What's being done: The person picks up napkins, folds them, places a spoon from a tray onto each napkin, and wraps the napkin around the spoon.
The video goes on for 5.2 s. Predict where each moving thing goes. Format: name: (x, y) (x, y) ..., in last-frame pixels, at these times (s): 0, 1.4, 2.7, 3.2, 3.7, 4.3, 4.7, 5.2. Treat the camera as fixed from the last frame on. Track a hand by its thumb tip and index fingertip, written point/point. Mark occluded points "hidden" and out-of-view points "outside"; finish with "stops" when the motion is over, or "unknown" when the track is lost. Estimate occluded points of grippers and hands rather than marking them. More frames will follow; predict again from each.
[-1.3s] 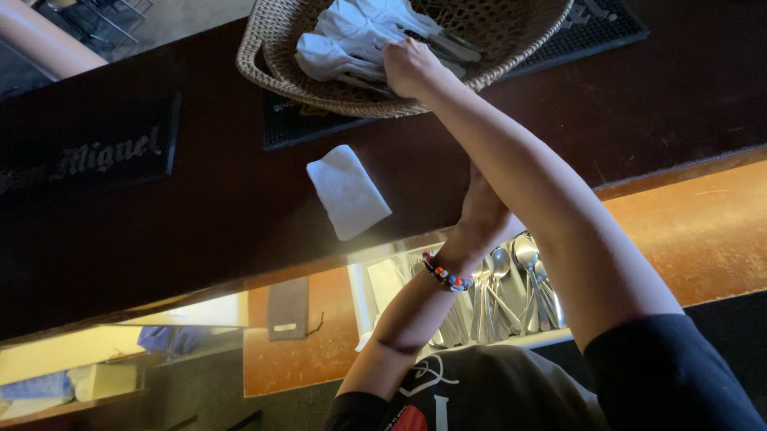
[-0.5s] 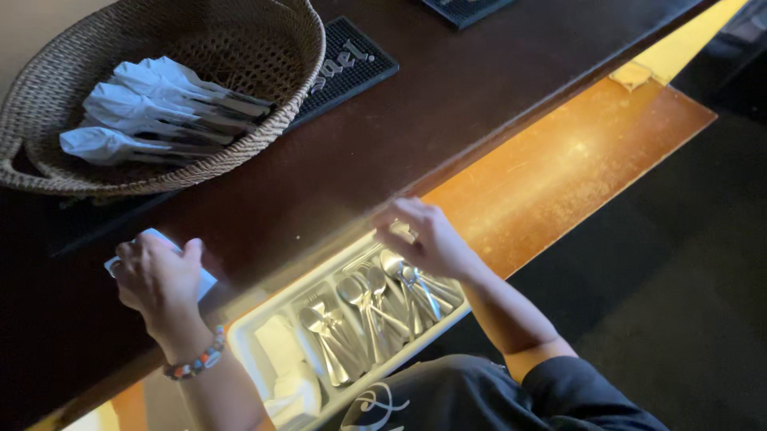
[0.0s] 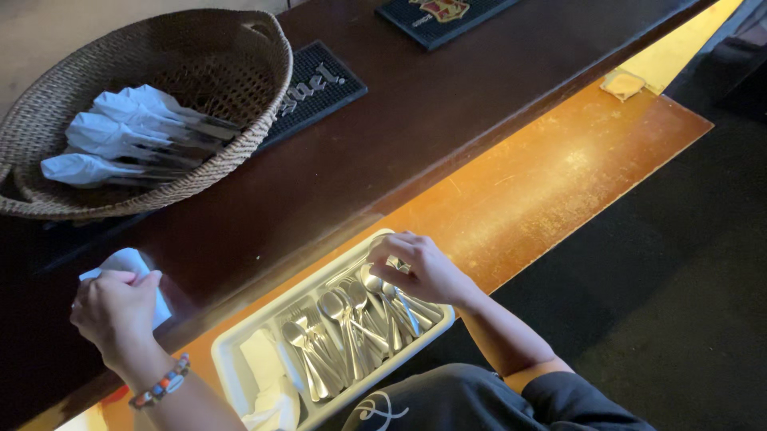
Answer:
white paper napkin: hidden hidden (189, 267) (201, 252) (192, 274) (213, 260) (268, 200) (266, 216)
white paper napkin: hidden hidden hidden hidden hidden hidden (221, 241) (221, 293)
left hand: (150, 278)/(131, 280) (148, 281)/(143, 287) (203, 251)/(177, 246) (255, 254)/(255, 249) (241, 263)/(250, 265) (266, 231)/(226, 213) (226, 226)/(215, 214) (205, 291)/(197, 252)
right hand: (373, 270)/(376, 263) (349, 307)/(346, 299) (247, 242)/(256, 232) (258, 268)/(254, 246) (264, 265)/(257, 249) (274, 218)/(272, 216) (328, 155)/(323, 152) (329, 173)/(324, 159)

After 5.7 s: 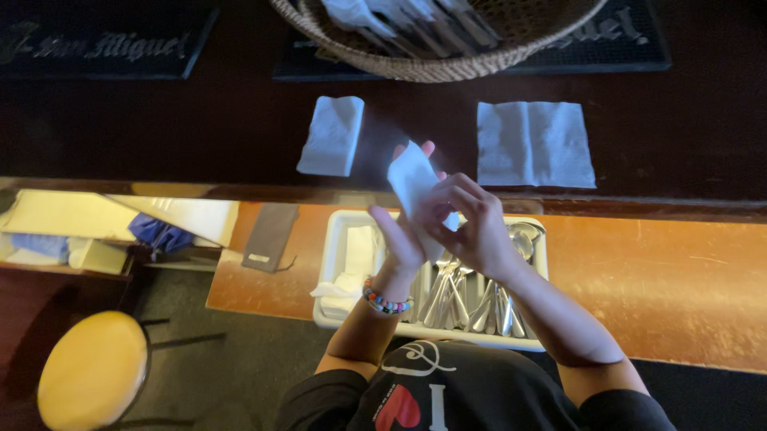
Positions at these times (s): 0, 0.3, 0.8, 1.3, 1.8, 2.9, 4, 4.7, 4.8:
white paper napkin: (417, 192) (402, 193) (396, 215) (465, 166) (538, 183) (461, 193) (468, 172) (462, 186) (469, 183)
left hand: (367, 211)/(410, 158) (363, 226)/(391, 157) (360, 213)/(379, 160) (418, 167)/(378, 122) (474, 140)/(467, 121) (455, 195)/(464, 190) (455, 193)/(465, 190) (466, 201)/(469, 199) (466, 199)/(470, 196)
right hand: (422, 225)/(428, 201) (426, 221)/(422, 209) (413, 206)/(405, 205) (490, 163)/(491, 159) (538, 159)/(553, 168) (480, 184)/(479, 184) (487, 206)/(477, 199) (474, 209)/(475, 199) (487, 202)/(481, 195)

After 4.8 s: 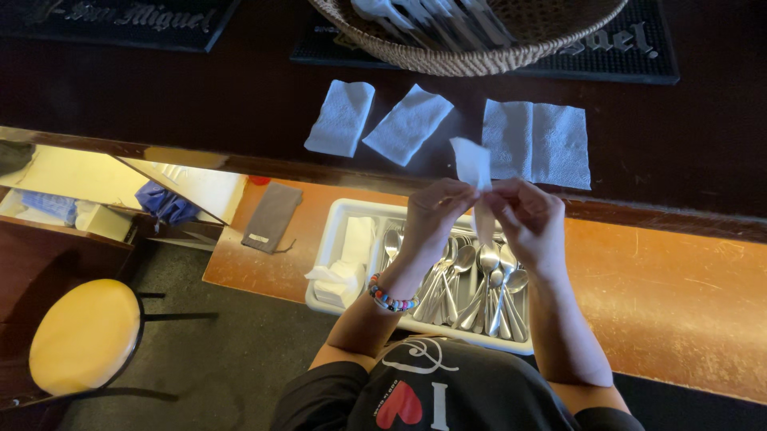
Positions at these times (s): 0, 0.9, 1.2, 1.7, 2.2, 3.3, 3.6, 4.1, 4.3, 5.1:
white paper napkin: (476, 180) (538, 142) (543, 141) (534, 153) (534, 153) (534, 153) (534, 153) hidden hidden hidden
white paper napkin: (409, 125) (409, 125) (409, 125) (414, 121) (418, 124) (541, 152) (596, 108) (555, 148) (561, 143) (576, 178)
left hand: (471, 196)/(475, 194) (489, 130)/(482, 129) (499, 138)/(508, 123) (422, 134)/(415, 136) (419, 141)/(413, 137) (457, 157)/(450, 158) (499, 116)/(490, 124) (484, 146)/(490, 138) (485, 139)/(494, 126) (457, 206)/(463, 198)
right hand: (491, 201)/(486, 193) (580, 141)/(601, 122) (583, 141)/(601, 123) (528, 170)/(537, 157) (537, 196)/(548, 182) (553, 164)/(536, 136) (616, 102)/(617, 102) (568, 136)/(575, 144) (575, 132)/(580, 140) (518, 256)/(522, 257)

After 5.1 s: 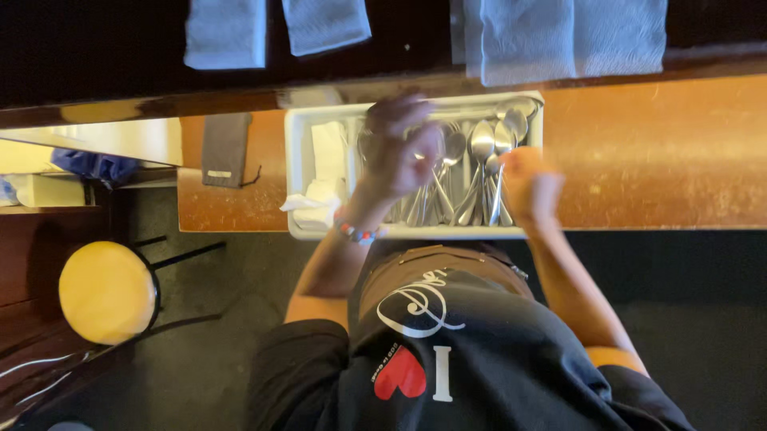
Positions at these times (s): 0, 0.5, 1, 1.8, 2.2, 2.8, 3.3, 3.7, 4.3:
small steel spoon: hidden (362, 160) (363, 165) (311, 159) (318, 160) stops
steel spoon: hidden (482, 162) (448, 179) (424, 168) (424, 168) (424, 168) hidden hidden hidden
steel fork: hidden (377, 160) (377, 160) (377, 160) (377, 160) (388, 171) (434, 173) (395, 191) (382, 162)
steel spoon and fork pair: hidden hidden hidden (363, 160) (363, 160) (363, 160) (370, 164) (359, 161) (327, 184)
left hand: (425, 127)/(428, 116) (362, 175)/(362, 171) (384, 183)/(383, 179) (314, 165)/(306, 162) (369, 173)/(366, 178) (395, 175)/(395, 176) (384, 180)/(371, 182) (363, 172)/(356, 171) (339, 197)/(339, 197)
right hand: (512, 160)/(517, 161) (474, 177)/(484, 166) (451, 189)/(458, 175) (430, 209)/(426, 201) (424, 212)/(424, 202) (419, 211)/(414, 208) (435, 199)/(434, 195) (400, 207)/(401, 201) (390, 179)/(394, 166)

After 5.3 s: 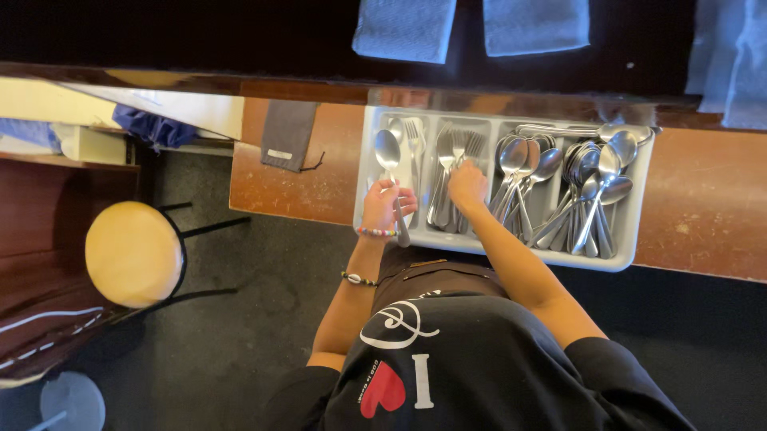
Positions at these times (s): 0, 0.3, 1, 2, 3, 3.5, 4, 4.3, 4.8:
white paper napkin: (745, 66) (745, 66) (745, 66) (720, 36) outside outside outside outside outside
steel spoon and fork pair: (395, 182) (421, 181) (569, 232) outside outside outside outside outside outside
left hand: (395, 186)/(397, 182) (423, 183)/(421, 179) (530, 172)/(539, 171) outside outside outside outside outside outside
right hand: (453, 167)/(462, 168) (451, 174)/(452, 164) (542, 238)/(538, 208) outside outside outside outside outside outside

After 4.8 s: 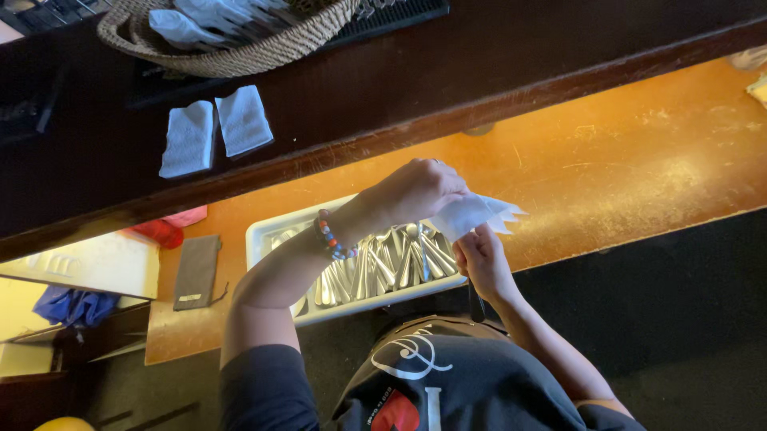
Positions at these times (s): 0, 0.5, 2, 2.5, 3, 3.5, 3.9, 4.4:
white paper napkin: (470, 214) (466, 211) (434, 243) (442, 240) (445, 248) (444, 244) (445, 250) (469, 256)
steel spoon and fork pair: (471, 257) (459, 264) (448, 264) (454, 263) (454, 273) (462, 277) (462, 276) (468, 281)
left hand: (462, 204)/(466, 195) (457, 211)/(448, 198) (454, 222)/(458, 212) (457, 224)/(457, 216) (455, 223)/(454, 222) (473, 233)/(494, 197) (468, 230)/(508, 173) (475, 233)/(457, 218)
right hand: (459, 231)/(453, 224) (452, 237)/(443, 236) (478, 241)/(480, 222) (477, 247)/(484, 220) (474, 242)/(471, 243) (468, 229)/(481, 229) (456, 254)/(481, 228) (474, 223)/(482, 218)

